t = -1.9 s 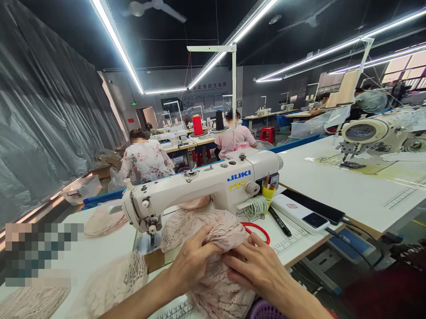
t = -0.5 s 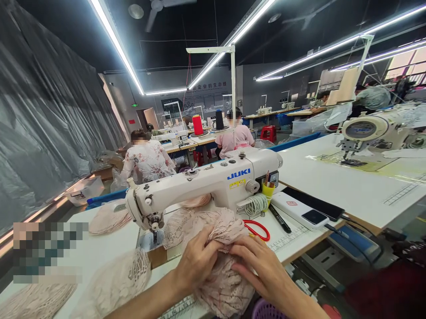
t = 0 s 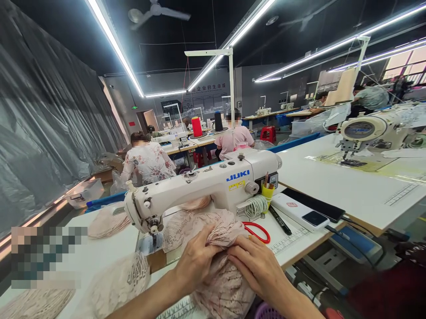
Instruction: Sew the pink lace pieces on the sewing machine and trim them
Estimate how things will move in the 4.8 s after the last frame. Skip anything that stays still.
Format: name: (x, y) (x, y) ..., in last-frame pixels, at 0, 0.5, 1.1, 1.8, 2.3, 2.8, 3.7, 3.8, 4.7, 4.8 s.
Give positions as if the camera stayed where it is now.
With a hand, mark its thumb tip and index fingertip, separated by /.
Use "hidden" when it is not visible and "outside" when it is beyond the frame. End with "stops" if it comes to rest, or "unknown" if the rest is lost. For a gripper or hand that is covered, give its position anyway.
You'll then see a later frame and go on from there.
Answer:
left hand: (216, 247)/(231, 248) (220, 261)/(228, 252) (217, 251)/(222, 256) (215, 250)/(222, 256) (216, 254)/(224, 253) (216, 252)/(224, 255) (220, 256)/(223, 256) (221, 256)/(223, 256) (224, 262)/(221, 255) (218, 255)/(219, 254)
right hand: (233, 252)/(230, 259) (233, 250)/(231, 260) (234, 258)/(225, 256) (231, 254)/(230, 261) (233, 254)/(229, 257) (237, 267)/(230, 267) (239, 279)/(234, 271) (240, 279)/(235, 272) (235, 257)/(230, 262) (237, 264)/(231, 261)

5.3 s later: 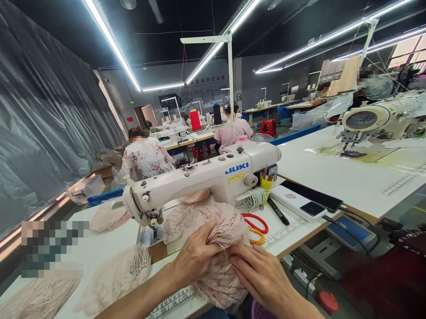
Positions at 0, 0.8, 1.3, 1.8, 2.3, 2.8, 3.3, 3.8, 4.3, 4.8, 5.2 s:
left hand: (217, 248)/(225, 252) (215, 246)/(224, 247) (219, 251)/(222, 250) (215, 247)/(220, 249) (216, 248)/(221, 249) (210, 244)/(217, 243) (206, 241)/(215, 242) (217, 274)/(216, 245) (208, 248)/(216, 244) (208, 242)/(213, 240) (209, 248)/(219, 255)
right hand: (237, 261)/(229, 263) (234, 270)/(229, 266) (234, 255)/(230, 262) (236, 282)/(229, 277) (237, 265)/(232, 274) (241, 265)/(232, 267) (231, 255)/(228, 261) (231, 246)/(226, 248) (231, 252)/(230, 249) (237, 250)/(234, 255) (230, 265)/(229, 271)

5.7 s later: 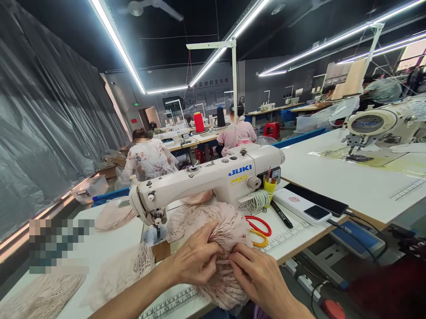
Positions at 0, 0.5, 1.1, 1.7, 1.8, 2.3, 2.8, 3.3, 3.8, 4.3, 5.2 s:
left hand: (212, 259)/(224, 255) (218, 251)/(219, 253) (227, 268)/(222, 255) (219, 253)/(221, 254) (220, 254)/(221, 254) (226, 264)/(222, 255) (220, 256)/(221, 254) (226, 261)/(221, 253) (224, 258)/(221, 252) (225, 264)/(222, 254) (219, 259)/(222, 256)
right hand: (236, 257)/(230, 265) (236, 260)/(229, 260) (236, 256)/(233, 262) (240, 273)/(237, 277) (239, 270)/(239, 279) (238, 259)/(233, 266) (242, 267)/(241, 275) (242, 255)/(236, 260) (242, 281)/(237, 287) (242, 266)/(234, 268) (244, 281)/(237, 288)

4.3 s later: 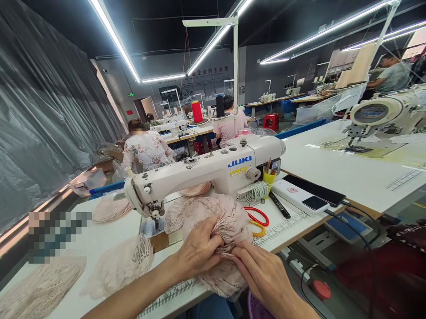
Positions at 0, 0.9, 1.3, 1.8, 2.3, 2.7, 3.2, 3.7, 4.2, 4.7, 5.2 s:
left hand: (223, 255)/(221, 245) (217, 250)/(221, 247) (216, 250)/(220, 247) (224, 254)/(221, 245) (217, 251)/(221, 246) (218, 250)/(221, 245) (219, 252)/(221, 245) (227, 263)/(221, 246) (218, 252)/(220, 244) (219, 253)/(220, 244) (217, 250)/(219, 242)
right hand: (240, 257)/(233, 258) (242, 271)/(235, 277) (240, 268)/(235, 275) (239, 258)/(241, 272) (237, 281)/(232, 274) (235, 281)/(231, 275) (234, 280)/(231, 274) (238, 260)/(232, 263) (236, 287)/(224, 279) (237, 276)/(229, 276) (225, 277)/(221, 271)

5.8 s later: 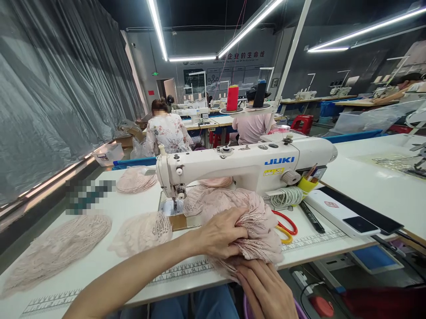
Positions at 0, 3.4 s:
thick stack of pink lace pieces: (242, 231) (262, 249)
left hand: (240, 247)/(243, 238) (283, 225)/(279, 225)

